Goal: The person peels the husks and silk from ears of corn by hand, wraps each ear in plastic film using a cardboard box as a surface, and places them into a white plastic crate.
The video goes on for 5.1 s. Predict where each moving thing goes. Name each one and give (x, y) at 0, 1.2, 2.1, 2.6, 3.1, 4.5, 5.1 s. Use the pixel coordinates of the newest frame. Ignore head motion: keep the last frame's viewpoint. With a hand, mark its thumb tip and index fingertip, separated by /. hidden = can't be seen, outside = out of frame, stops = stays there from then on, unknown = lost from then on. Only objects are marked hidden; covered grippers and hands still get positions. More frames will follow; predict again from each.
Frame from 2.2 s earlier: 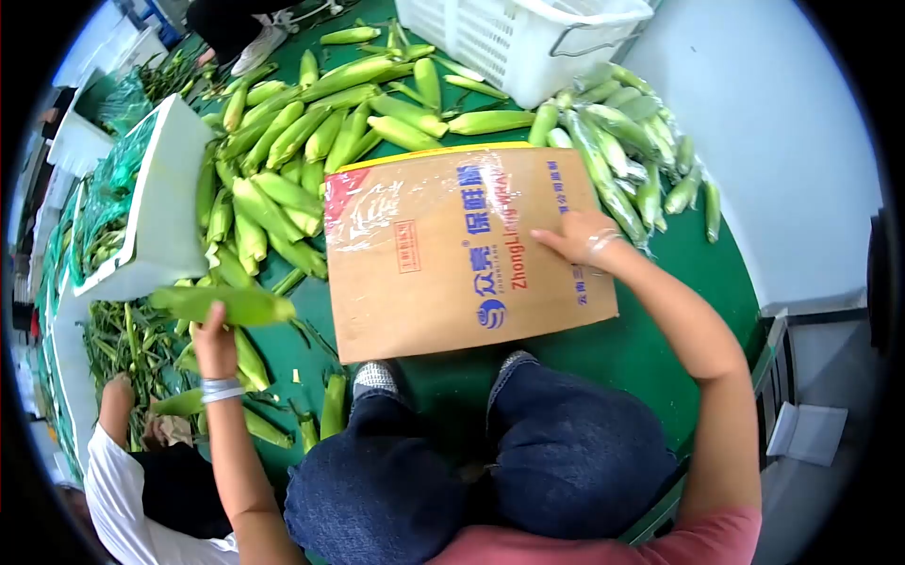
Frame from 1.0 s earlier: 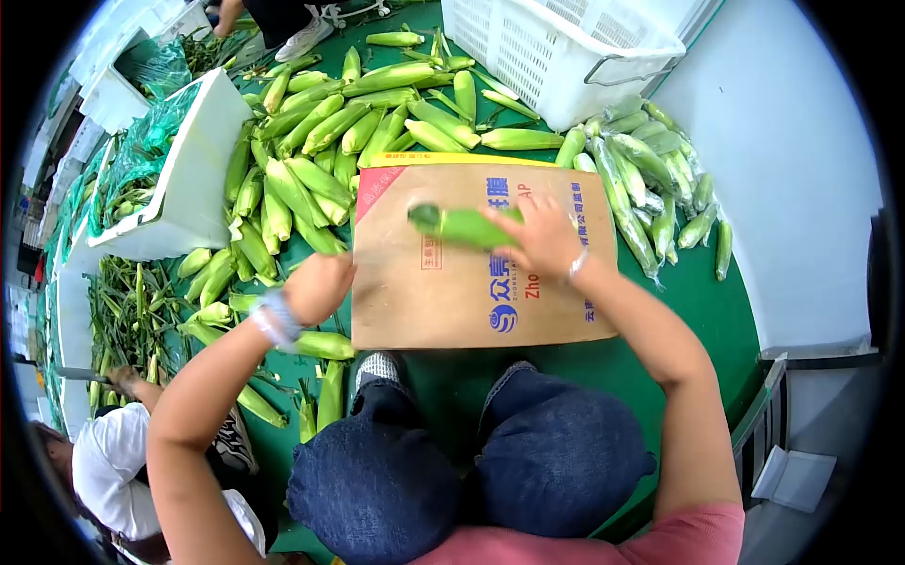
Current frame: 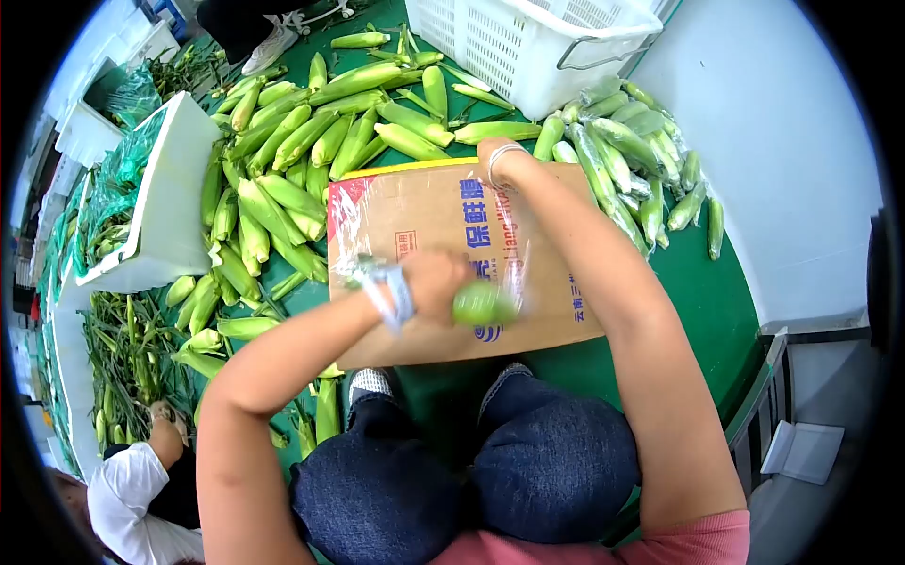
green ear of corn: (445, 294) (570, 177) hidden hidden hidden hidden hidden
green ear of corn: hidden hidden (226, 273) (449, 181) (420, 182) (376, 410) (390, 283)
clear plastic film: (424, 226) (407, 206) (407, 206) (451, 206) (405, 219) (432, 197) (419, 200)
left hand: (447, 319)/(464, 283) (448, 319)/(462, 361) (272, 287)/(242, 266) (449, 209)/(450, 175) (362, 243)/(355, 241) (351, 424)/(382, 385) (349, 242)/(344, 236)
right hand: (484, 175)/(491, 165) (579, 238)/(596, 205) (528, 235)/(562, 246) (596, 140)/(579, 139) (449, 197)/(442, 155) (487, 191)/(492, 184) (457, 323)/(466, 284)

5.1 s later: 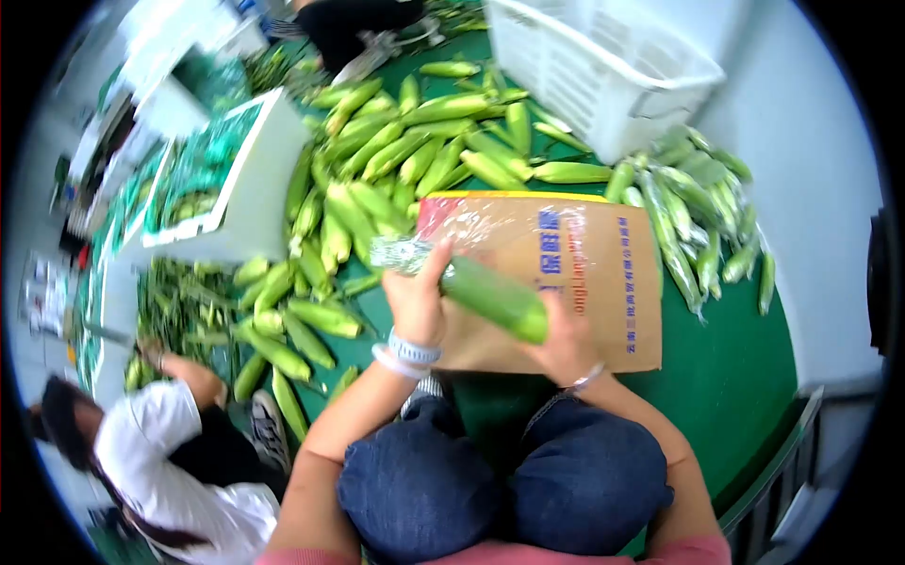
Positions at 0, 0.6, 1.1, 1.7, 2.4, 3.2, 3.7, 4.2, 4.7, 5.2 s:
green ear of corn: (474, 290) (699, 186) hidden hidden hidden hidden hidden hidden hidden hidden
green ear of corn: hidden (321, 317) (315, 279) (480, 294) (464, 300) (479, 328) (504, 312) (540, 184) (532, 221) (541, 312)
clear plastic film: (495, 223) (495, 223) (495, 223) (495, 223) (495, 223) (495, 223) (495, 223) (536, 232) (513, 244) (534, 257)
left hand: (447, 247)/(441, 242) (328, 309)/(321, 328) (345, 310)/(325, 282) (486, 358)/(476, 294) (435, 308)/(436, 259) (535, 364)/(539, 295) (518, 358)/(518, 318) (501, 210)/(507, 172) (501, 243)/(493, 207) (428, 327)/(420, 345)
right hand: (524, 336)/(537, 302) (710, 239)/(717, 249) (605, 292)/(609, 271) (511, 312)/(533, 320) (511, 315)/(532, 333) (516, 334)/(526, 372) (532, 306)/(537, 333) (590, 265)/(598, 277) (508, 229)/(518, 189) (530, 329)/(530, 288)

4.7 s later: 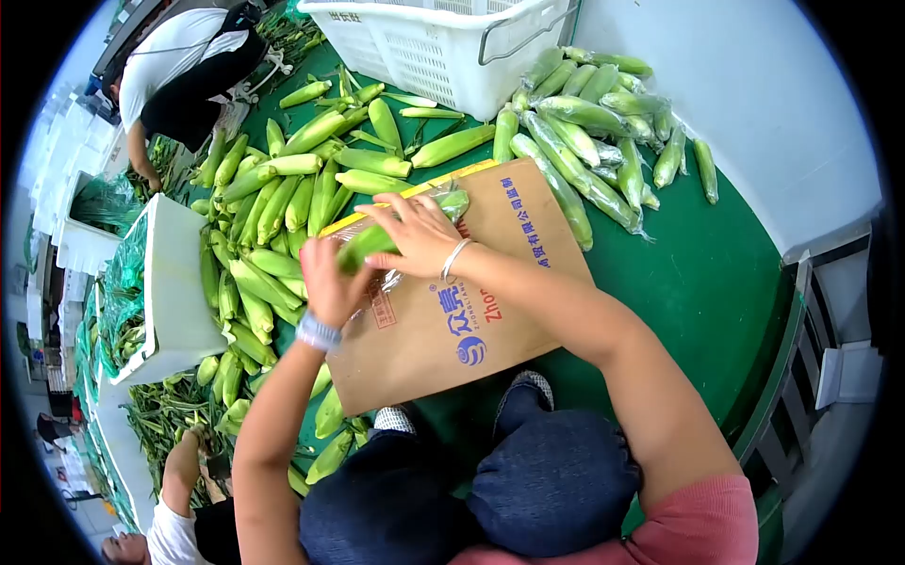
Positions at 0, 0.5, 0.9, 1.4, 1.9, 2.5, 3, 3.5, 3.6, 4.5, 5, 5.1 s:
green ear of corn: (396, 233) (442, 322) (403, 288) (423, 372) (309, 347) (504, 256) hidden hidden hidden hidden hidden hidden
green ear of corn: hidden hidden hidden hidden hidden (269, 411) (290, 377) (240, 373) (229, 395) (305, 407) (307, 397) (282, 365)
clear plastic film: (403, 254) (424, 262) (392, 250) (406, 275) (384, 251) stops
left hand: (376, 269)/(350, 238) (327, 391)/(330, 409) (441, 348)/(427, 270) (408, 397)/(440, 352) (311, 359)/(318, 329) (399, 406)/(405, 410) (310, 385)/(290, 364) (193, 365)/(216, 336) (215, 348)/(246, 322) (318, 316)/(366, 308) (307, 313)/(357, 309) (272, 321)/(315, 319)
right hand: (373, 254)/(366, 209) (439, 344)/(421, 304) (373, 212)/(380, 207) (433, 218)/(428, 209) (354, 402)/(348, 382) (548, 277)/(548, 243) (526, 226)/(507, 193) (327, 428)/(292, 390) (321, 421)/(296, 390) (346, 400)/(332, 405) (348, 436)/(353, 423) (365, 420)/(377, 400)

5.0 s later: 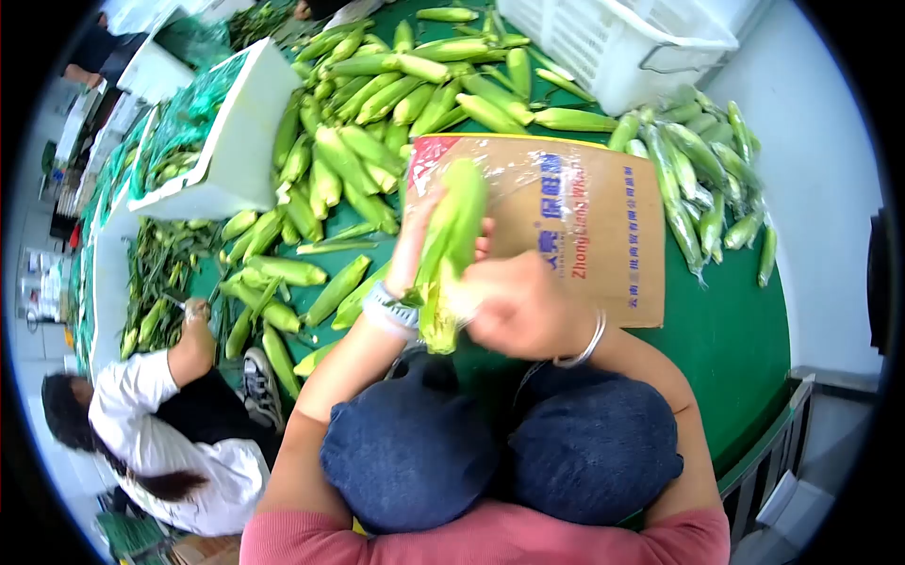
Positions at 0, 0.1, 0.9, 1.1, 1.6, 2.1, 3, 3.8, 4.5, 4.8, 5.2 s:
green ear of corn: (450, 251) (417, 214) (532, 165) (523, 160) (504, 304) (525, 202) (324, 333) (506, 322) (707, 205) (697, 176) hidden
clear plastic film: (509, 169) (509, 169) (531, 198) (491, 198) (512, 219) (496, 168) (483, 181) (520, 207) stops
left hand: (433, 187)/(483, 206) (394, 177)/(437, 196) (516, 191)/(529, 147) (483, 224)/(470, 198) (436, 323)/(443, 323) (545, 256)/(545, 188) (330, 299)/(374, 292) (351, 180)/(365, 198) (457, 277)/(496, 312) (478, 297)/(505, 312) (338, 293)/(321, 288)
right hand: (468, 311)/(469, 302) (458, 311)/(481, 295) (569, 150)/(563, 145) (507, 177)/(507, 134) (524, 328)/(525, 286) (529, 130)/(535, 128) (540, 204)/(548, 177) (615, 250)/(618, 227) (657, 244)/(671, 231) (671, 137)/(681, 130) (581, 290)/(572, 290)

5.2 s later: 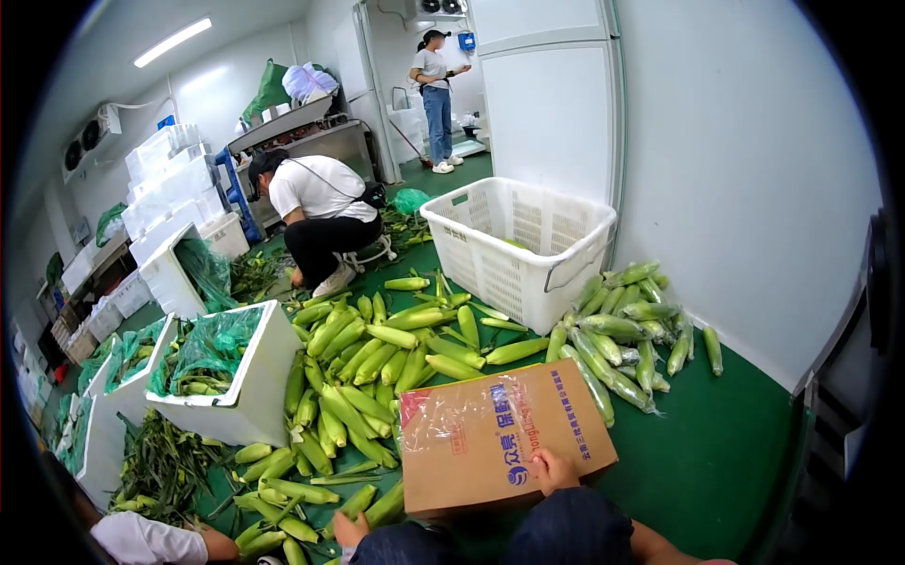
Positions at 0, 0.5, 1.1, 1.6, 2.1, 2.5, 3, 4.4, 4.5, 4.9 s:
green ear of corn: hidden hidden (378, 417) (448, 410) (466, 429) (460, 437) (462, 442) (438, 375) (462, 378) (472, 400)
clear plastic film: (464, 412) (464, 412) (464, 412) (464, 412) (464, 412) (464, 412) (464, 412) (464, 412) (498, 390) (487, 400)
left hand: (354, 508)/(339, 505) (373, 539)/(357, 533) (350, 429)/(358, 416) (467, 412)/(458, 408) (478, 444)/(462, 417) (482, 454)/(467, 425) (486, 461)/(475, 429) (411, 371)/(412, 374) (441, 371)/(441, 376) (463, 393)/(466, 405)
right hand: (537, 459)/(532, 462) (545, 462)/(550, 460) (512, 429)/(535, 431) (500, 413)/(500, 405) (477, 419)/(487, 434) (467, 428)/(474, 443) (459, 438)/(471, 436) (514, 430)/(533, 436) (521, 422)/(538, 424) (495, 375)/(494, 375)

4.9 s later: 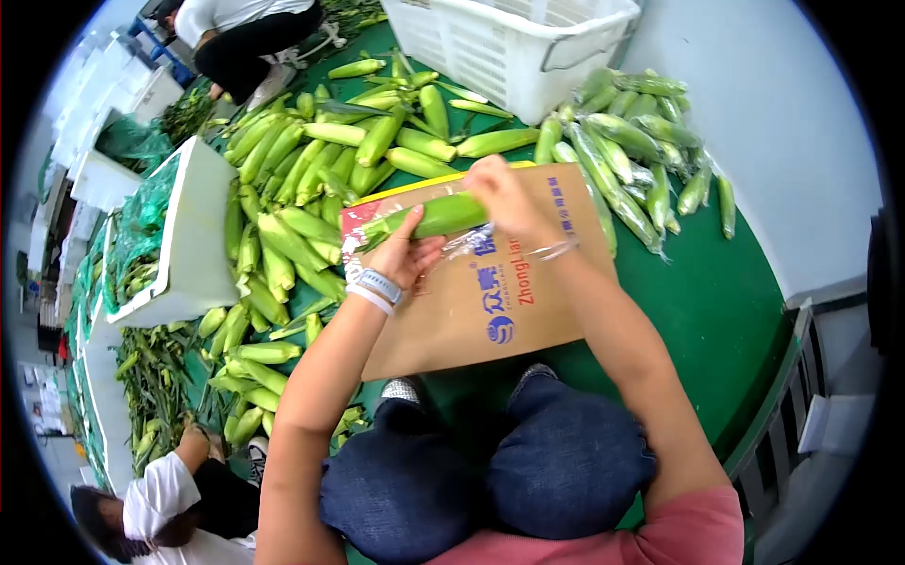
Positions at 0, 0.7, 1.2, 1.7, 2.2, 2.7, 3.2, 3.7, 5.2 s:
green ear of corn: (436, 218) (443, 346) (443, 248) (423, 368) (278, 401) (422, 317) (596, 155) hidden hidden
green ear of corn: (336, 377) (336, 377) (336, 377) (336, 377) (336, 377) (336, 377) (336, 377) (353, 349) (404, 349)
clear plastic film: (452, 243) (438, 269) (427, 218) (437, 204) (418, 231) (433, 228) stops
left hand: (422, 210)/(429, 224) (366, 377)/(362, 389) (479, 292)/(473, 220) (408, 393)/(434, 366) (247, 378)/(292, 356) (363, 270)/(359, 276) (308, 333)/(324, 345) (364, 375)/(340, 367) (431, 362)/(407, 311)
right hand: (467, 185)/(466, 185) (474, 364)/(454, 325) (457, 173)/(469, 156) (486, 206)/(486, 202) (442, 250)/(440, 233) (472, 337)/(474, 314) (616, 196)/(626, 182) (555, 241)/(544, 202) (417, 359)/(434, 355)

